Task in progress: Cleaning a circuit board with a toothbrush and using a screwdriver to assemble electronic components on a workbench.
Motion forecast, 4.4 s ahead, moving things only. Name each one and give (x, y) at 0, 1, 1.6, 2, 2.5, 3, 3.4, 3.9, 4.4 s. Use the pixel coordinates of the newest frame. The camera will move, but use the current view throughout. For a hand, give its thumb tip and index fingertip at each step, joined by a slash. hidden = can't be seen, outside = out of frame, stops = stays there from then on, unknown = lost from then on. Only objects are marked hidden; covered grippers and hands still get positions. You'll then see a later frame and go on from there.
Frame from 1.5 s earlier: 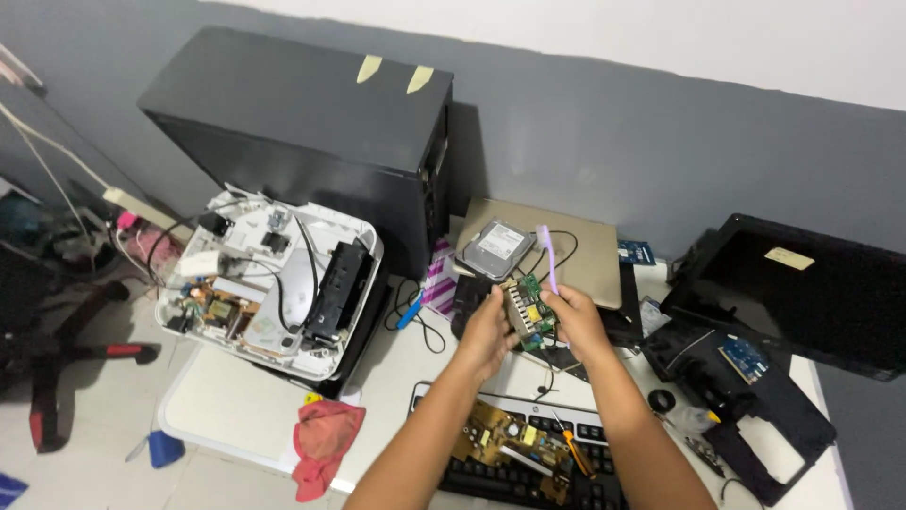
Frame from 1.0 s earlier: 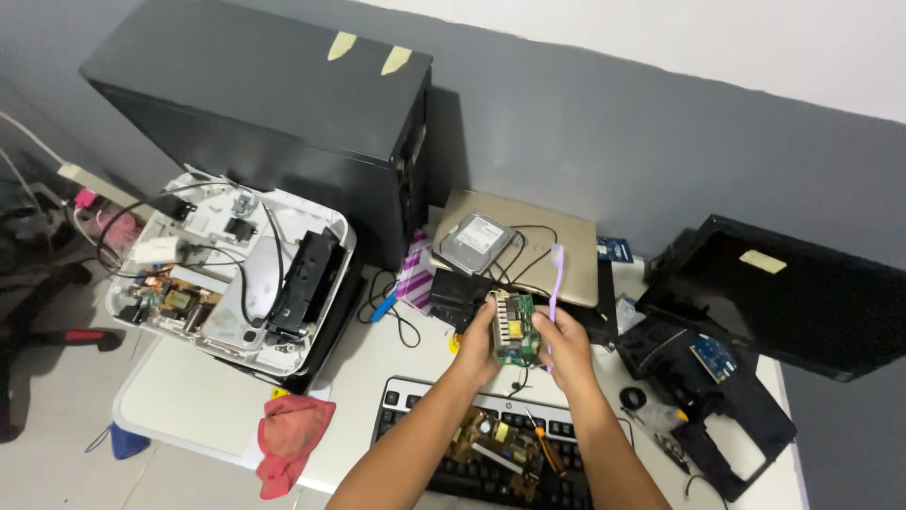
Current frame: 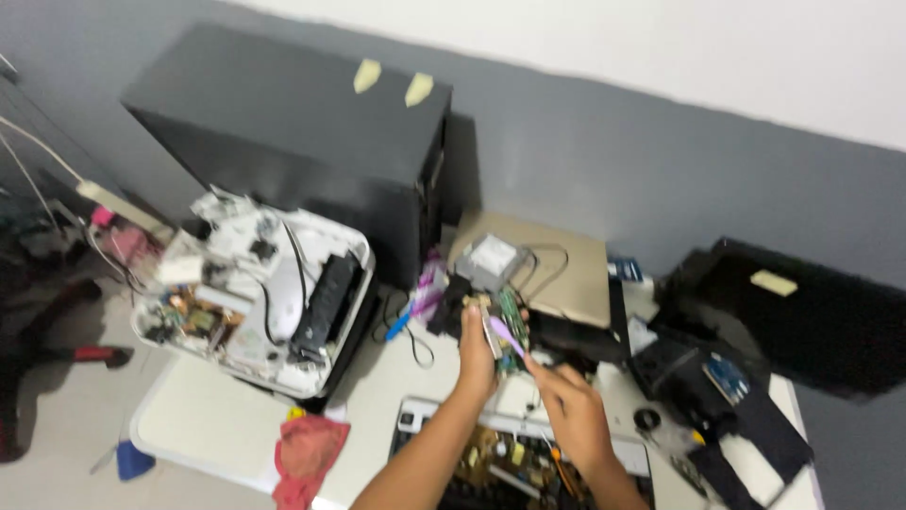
green circuit board with black plastic mount: (503, 331) (502, 338) (496, 331) (513, 326) (528, 345) (514, 339) (513, 345) (563, 325) (572, 315)
purple toothbrush: (520, 350) (525, 366) (519, 349) (532, 327) (548, 356) (531, 353) (532, 359) (583, 353) (592, 339)
left hand: (472, 308)/(490, 305) (474, 315)/(489, 318) (467, 304)/(485, 308) (490, 294)/(497, 297) (511, 309)/(514, 312) (495, 309)/(504, 308) (495, 312)/(499, 304) (553, 293)/(551, 294) (557, 286)/(552, 279)
right hand: (542, 383)/(530, 352) (539, 405)/(531, 369) (531, 390)/(524, 350) (540, 367)/(538, 331) (550, 390)/(549, 351) (527, 390)/(531, 347) (532, 395)/(533, 354) (586, 396)/(585, 356) (589, 377)/(590, 338)

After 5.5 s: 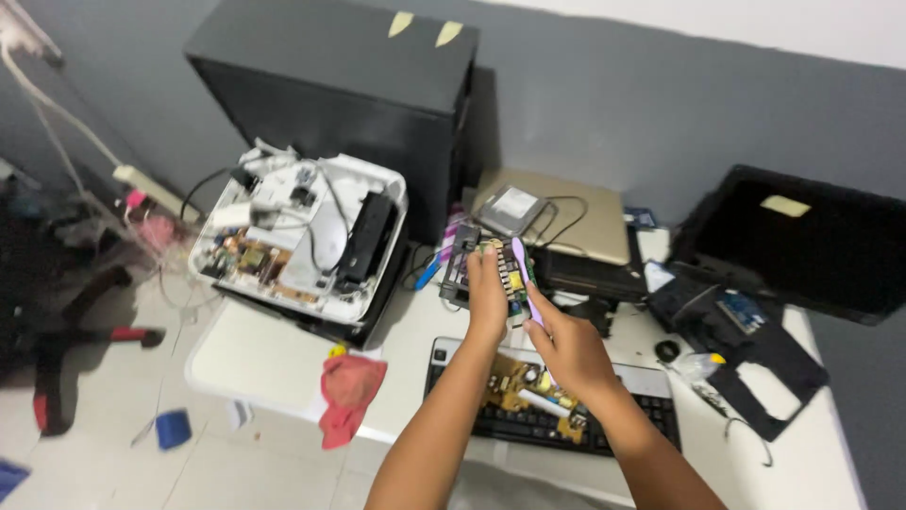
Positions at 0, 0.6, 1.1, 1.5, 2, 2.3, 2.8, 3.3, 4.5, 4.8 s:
green circuit board with black plastic mount: (511, 278) (585, 276) (539, 295) (523, 312) (576, 284) (556, 293) (556, 280) (589, 282) (550, 278) (583, 279)
purple toothbrush: (528, 286) (627, 306) (563, 302) (555, 312) (599, 298) (580, 288) (584, 288) (611, 294) (573, 275) (604, 282)
left hand: (490, 253)/(490, 251) (581, 232)/(582, 242) (523, 266)/(526, 278) (504, 275)/(515, 276) (567, 249)/(570, 245) (541, 265)/(545, 273) (541, 247)/(539, 239) (581, 244)/(584, 246) (535, 254)/(532, 245) (575, 246)/(579, 256)
right hand: (531, 333)/(527, 289) (627, 341)/(624, 298) (564, 336)/(564, 299) (561, 329)/(552, 296) (593, 337)/(599, 300) (581, 329)/(581, 290) (582, 330)/(586, 288) (607, 329)/(612, 294) (573, 321)/(577, 283) (597, 320)/(608, 284)

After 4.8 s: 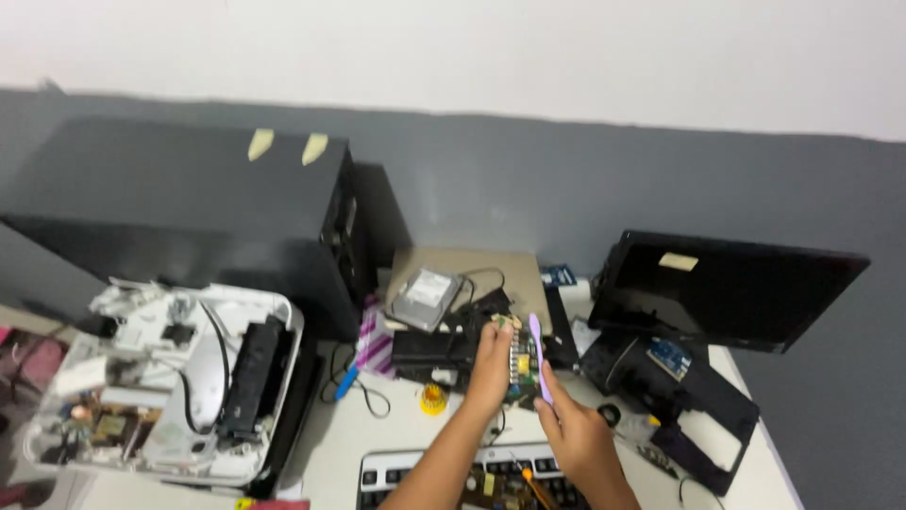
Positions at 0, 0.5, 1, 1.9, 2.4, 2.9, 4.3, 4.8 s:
green circuit board with black plastic mount: (521, 360) (498, 359) (530, 339) (515, 356) (477, 378) (491, 335) (454, 369) (483, 345)
purple toothbrush: (541, 363) (517, 358) (548, 350) (538, 365) (501, 397) (526, 395) (480, 385) (503, 395)
left hand: (507, 327)/(513, 334) (472, 329)/(472, 313) (511, 311)/(519, 311) (497, 321)/(506, 323) (460, 346)/(468, 356) (461, 300)/(476, 311) (423, 349)/(435, 336) (456, 314)/(470, 312)
right hand: (542, 406)/(546, 364) (519, 402)/(523, 357) (542, 392)/(550, 352) (532, 408)/(540, 362) (506, 449)/(509, 397) (530, 436)/(529, 385) (491, 443)/(487, 398) (517, 440)/(515, 394)

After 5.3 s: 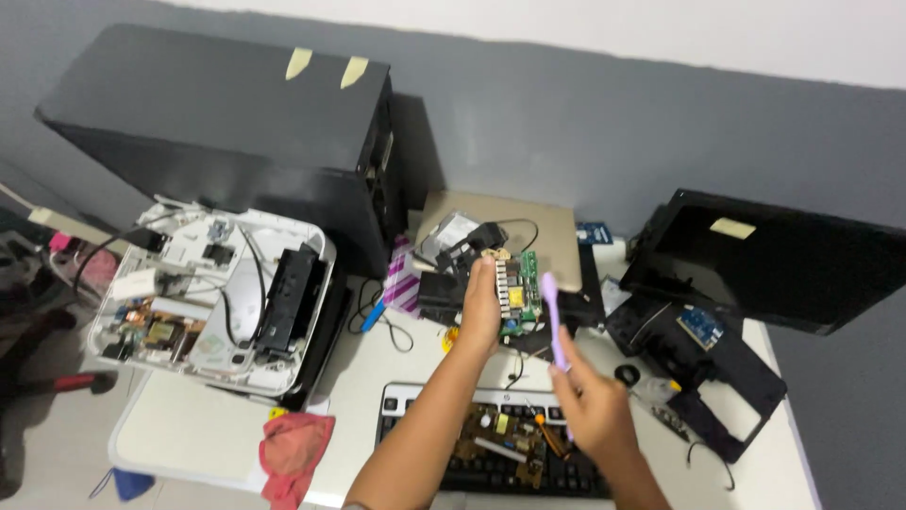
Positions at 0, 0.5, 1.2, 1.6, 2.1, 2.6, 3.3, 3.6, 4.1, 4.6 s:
green circuit board with black plastic mount: (515, 293) (489, 279) (485, 273) (498, 268) (501, 272) (475, 276) (520, 301) (527, 286) (486, 301) (504, 309)
purple toothbrush: (555, 329) (521, 347) (528, 345) (538, 339) (533, 357) (509, 359) (563, 355) (566, 331) (513, 324) (527, 321)
left hand: (485, 258)/(505, 259) (453, 259)/(474, 259) (451, 252)/(471, 256) (464, 245)/(482, 245) (469, 253)/(488, 251) (440, 253)/(469, 240) (488, 270)/(506, 274) (493, 267)/(506, 266) (460, 273)/(474, 272) (484, 281)/(491, 270)
right hand: (553, 375)/(562, 331) (527, 397)/(528, 352) (535, 384)/(531, 338) (543, 365)/(540, 326) (540, 396)/(537, 352) (526, 397)/(515, 354) (564, 396)/(566, 355) (571, 388)/(572, 346) (524, 374)/(522, 328) (537, 367)/(534, 323)

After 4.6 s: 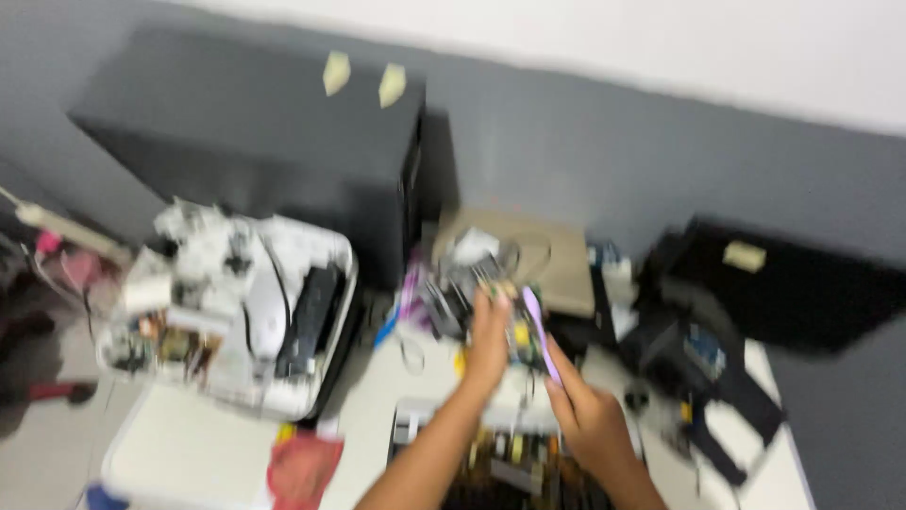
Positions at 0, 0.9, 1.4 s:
green circuit board with black plastic mount: (520, 329) (485, 325) (526, 337)
purple toothbrush: (544, 341) (509, 336) (552, 399)
left hand: (501, 300)/(506, 289) (463, 295)/(461, 282) (510, 305)/(513, 302)
right hand: (554, 388)/(551, 343) (521, 375)/(516, 330) (555, 441)/(558, 394)

